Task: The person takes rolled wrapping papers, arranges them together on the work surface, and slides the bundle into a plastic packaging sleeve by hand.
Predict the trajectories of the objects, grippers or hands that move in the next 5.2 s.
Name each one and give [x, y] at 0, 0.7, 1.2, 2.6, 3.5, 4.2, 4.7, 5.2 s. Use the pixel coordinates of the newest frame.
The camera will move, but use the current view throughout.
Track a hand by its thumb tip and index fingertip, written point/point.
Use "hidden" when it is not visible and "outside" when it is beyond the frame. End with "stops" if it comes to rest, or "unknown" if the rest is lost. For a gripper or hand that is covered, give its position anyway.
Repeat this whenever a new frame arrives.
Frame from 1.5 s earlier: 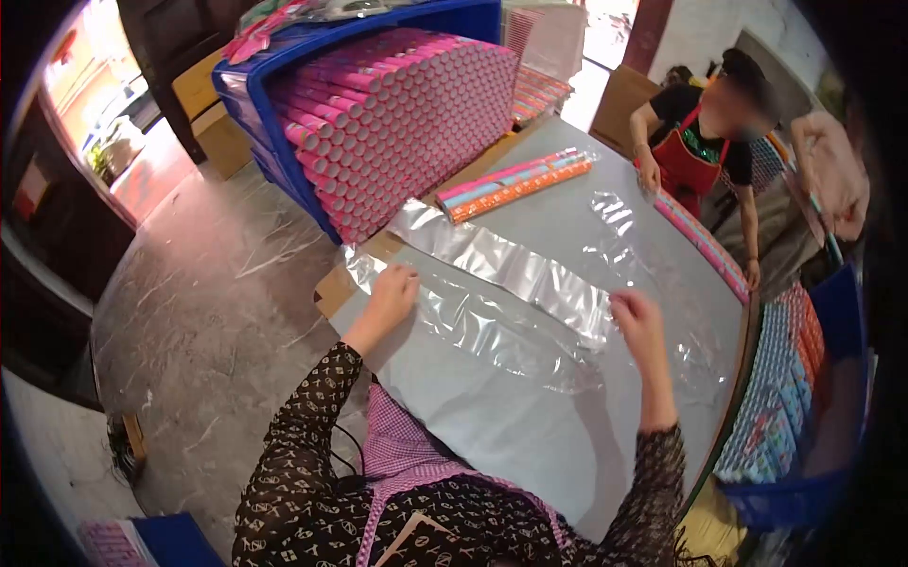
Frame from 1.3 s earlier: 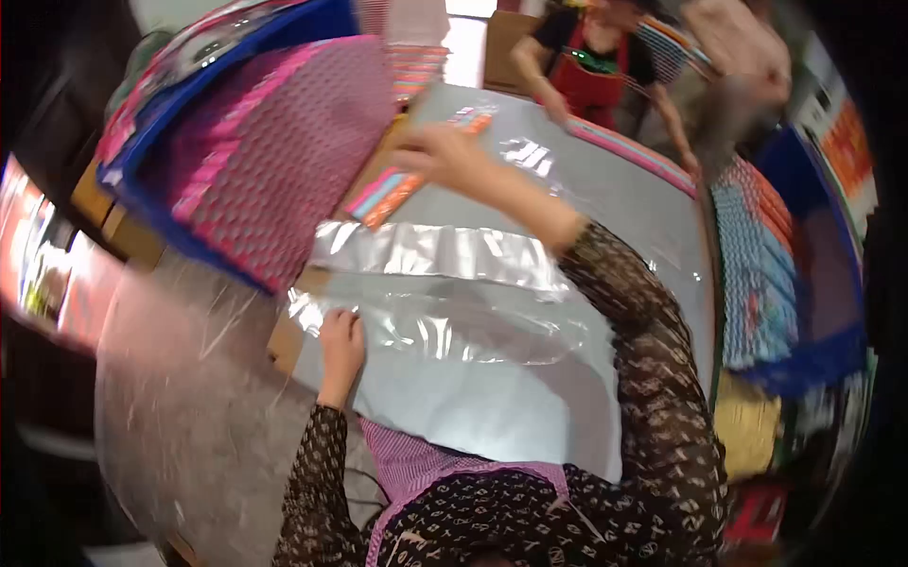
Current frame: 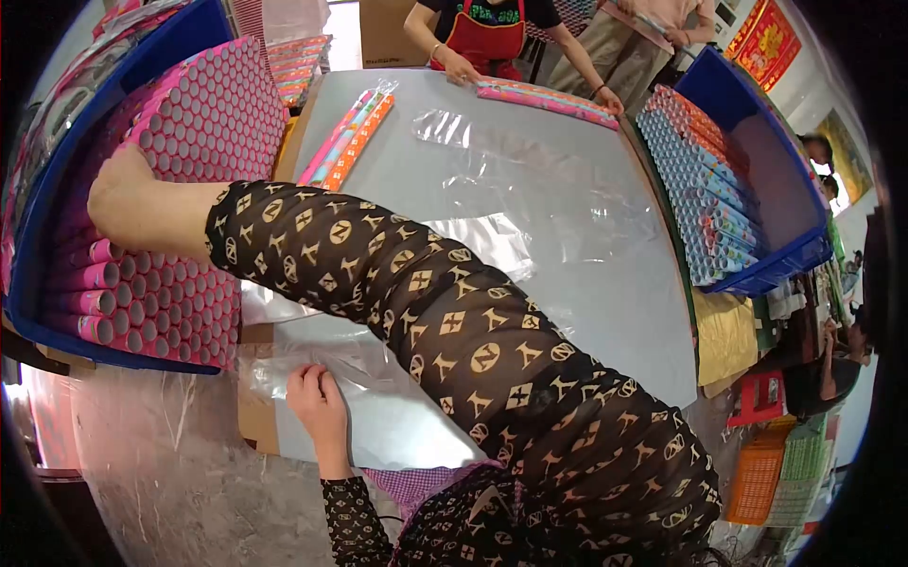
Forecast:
pink wrapping paper roll: hidden [102, 209] [106, 211] [498, 290] [485, 282] [549, 362] [571, 380] [573, 372]
left hand: [325, 375]/[322, 370] [324, 376]/[321, 369] [323, 375]/[320, 370] [520, 302]/[525, 273] [561, 327]/[550, 311] [447, 355]/[441, 333] [459, 401]/[448, 383] [460, 402]/[455, 388]
right hand: [118, 227]/[116, 211] [135, 224]/[131, 211] [149, 218]/[145, 218] [602, 354]/[583, 366] [587, 360]/[597, 317] [630, 378]/[615, 357] [632, 375]/[616, 361] [633, 364]/[622, 351]

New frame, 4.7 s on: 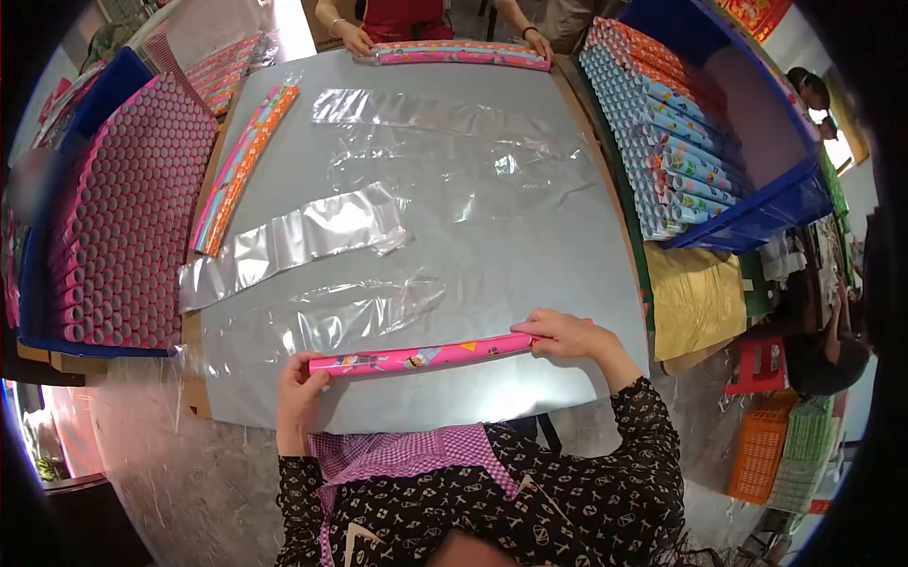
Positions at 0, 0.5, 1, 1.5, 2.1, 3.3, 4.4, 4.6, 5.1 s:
pink wrapping paper roll: [447, 354] [449, 346] [445, 343] [445, 338] [449, 330] [455, 317] [447, 319] stops
light blue wrapping paper roll: hidden hidden hidden hidden hidden hidden [692, 162] [696, 164] [665, 157]
right hand: [536, 351]/[516, 334] [534, 338]/[520, 322] [534, 333]/[520, 317] [530, 326]/[518, 310] [527, 316]/[517, 301] [678, 155]/[655, 151] [680, 180]/[684, 173] [679, 154]/[670, 147] [624, 148]/[615, 141]

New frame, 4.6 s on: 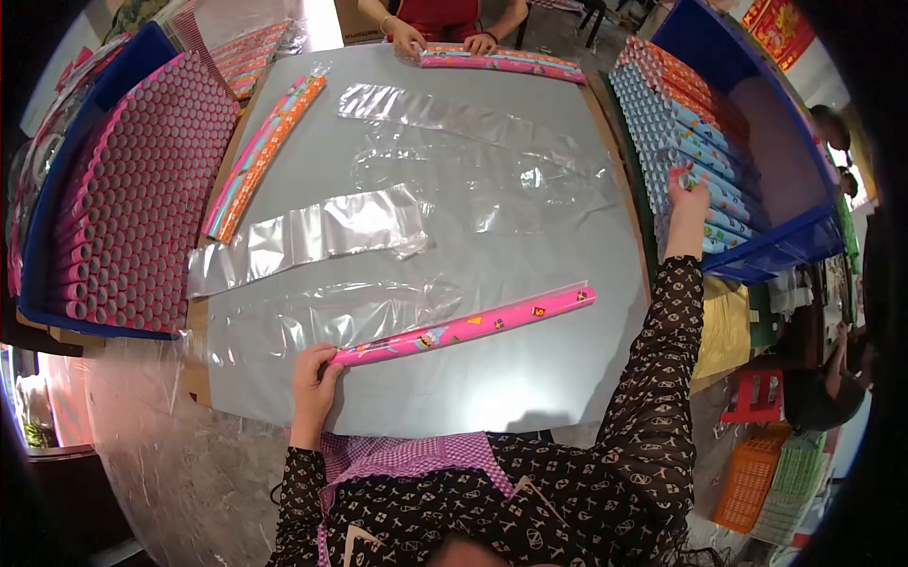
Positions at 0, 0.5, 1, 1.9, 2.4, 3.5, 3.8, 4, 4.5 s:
pink wrapping paper roll: [463, 329] [463, 329] [459, 331] [438, 338] [438, 340] [449, 334] [464, 333] [493, 329] [520, 316]
light blue wrapping paper roll: [717, 193] [691, 186] [565, 169] [463, 365] [446, 358] [449, 357] [464, 353] [491, 348] [517, 332]
left hand: [340, 367]/[333, 354] [338, 366]/[334, 354] [337, 364]/[332, 352] [336, 362]/[334, 347] [329, 372]/[336, 349] [350, 387]/[344, 355] [355, 390]/[350, 359] [382, 389]/[374, 358] [393, 380]/[388, 342]
right hand: [701, 182]/[693, 174] [652, 173]/[643, 165] [545, 316]/[538, 310] [594, 355]/[587, 341] [585, 327]/[578, 313] [502, 358]/[492, 313] [482, 365]/[466, 320] [501, 358]/[493, 322] [512, 351]/[506, 315]

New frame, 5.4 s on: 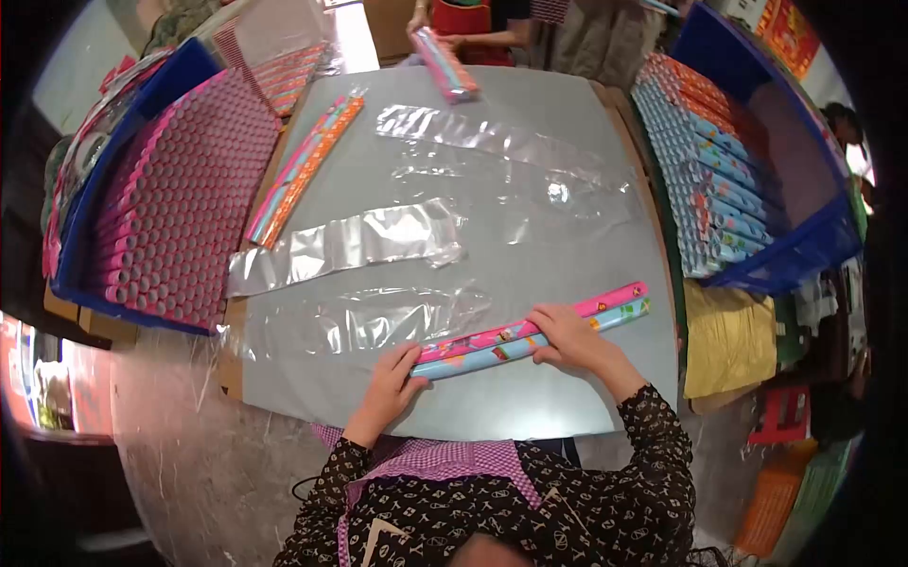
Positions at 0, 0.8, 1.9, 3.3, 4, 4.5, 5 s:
pink wrapping paper roll: [528, 326] [546, 321] stops
light blue wrapping paper roll: [528, 346] [550, 341] stops
right hand: [535, 358]/[530, 318] [696, 223]/[693, 223] [698, 216]/[694, 213] [681, 216]/[679, 217] [692, 238]/[692, 237] [692, 242]/[688, 242] [681, 230]/[679, 225]

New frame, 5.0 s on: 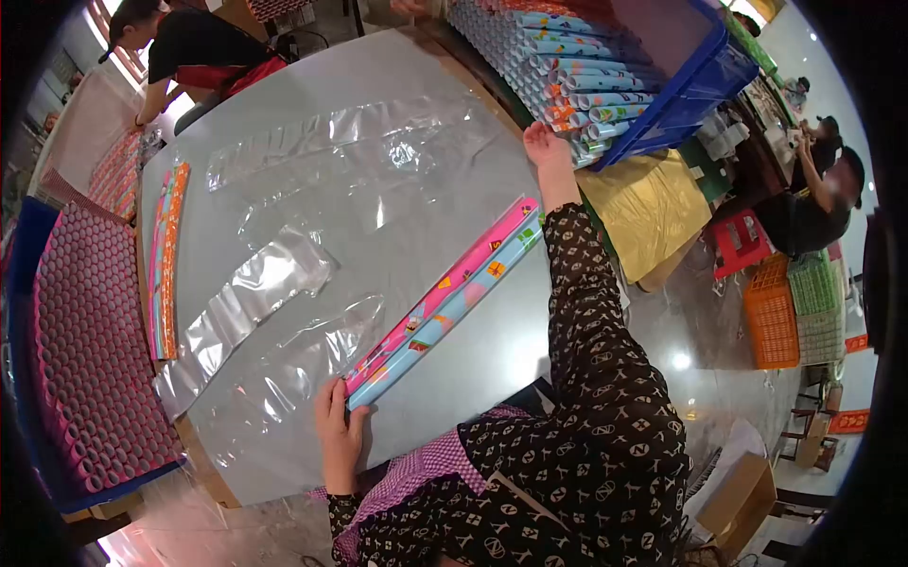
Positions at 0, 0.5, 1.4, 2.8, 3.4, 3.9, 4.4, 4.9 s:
pink wrapping paper roll: [443, 289] [444, 287] [441, 293] [427, 306] [444, 290] [442, 290] [443, 288] [438, 297]
light blue wrapping paper roll: [454, 308] [457, 305] [454, 311] [442, 322] [455, 309] stops
orange wrapping paper roll: [560, 113] [562, 115] [552, 119] [549, 118] [544, 121] [541, 118] [532, 119] [531, 122]
right hand: [549, 128]/[544, 124] [555, 117]/[552, 108] [541, 130]/[531, 114] [571, 116]/[557, 135] [550, 107]/[546, 114] [534, 107]/[527, 112] [515, 110]/[509, 113] [532, 112]/[522, 116]

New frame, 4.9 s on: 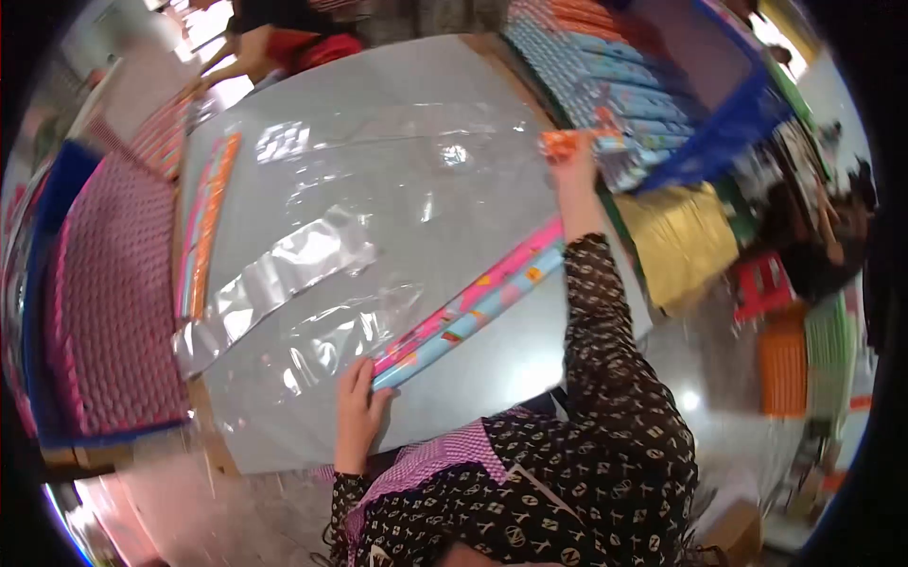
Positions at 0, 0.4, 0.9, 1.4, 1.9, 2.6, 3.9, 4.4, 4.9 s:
pink wrapping paper roll: [475, 292] [456, 305] [458, 305] [478, 289] [465, 303] [455, 308] [453, 311] [452, 311] [464, 295]
light blue wrapping paper roll: [485, 309] [467, 323] [467, 325] [492, 306] [479, 317] [467, 325] [460, 328] [460, 328] [473, 312]
orange wrapping paper roll: [579, 140] [565, 136] [481, 167] [401, 183] [459, 338] [496, 345] [476, 334] stops
light blue wrapping paper roll: [621, 143] [608, 141] [576, 150] [553, 148] stops
left hand: [382, 389]/[364, 362] [391, 392]/[369, 362] [390, 392]/[370, 364] [387, 391]/[364, 363] [387, 391]/[371, 365] [383, 391]/[369, 359] [389, 400]/[369, 360] [404, 415]/[370, 363] [403, 406]/[373, 361]
right hand: [581, 131]/[571, 133] [551, 125]/[551, 124] [415, 184]/[404, 181] [448, 329]/[434, 309] [585, 350]/[570, 321] [599, 318]/[584, 304] [563, 284]/[555, 265] [562, 283]/[554, 264] [552, 286]/[548, 255]

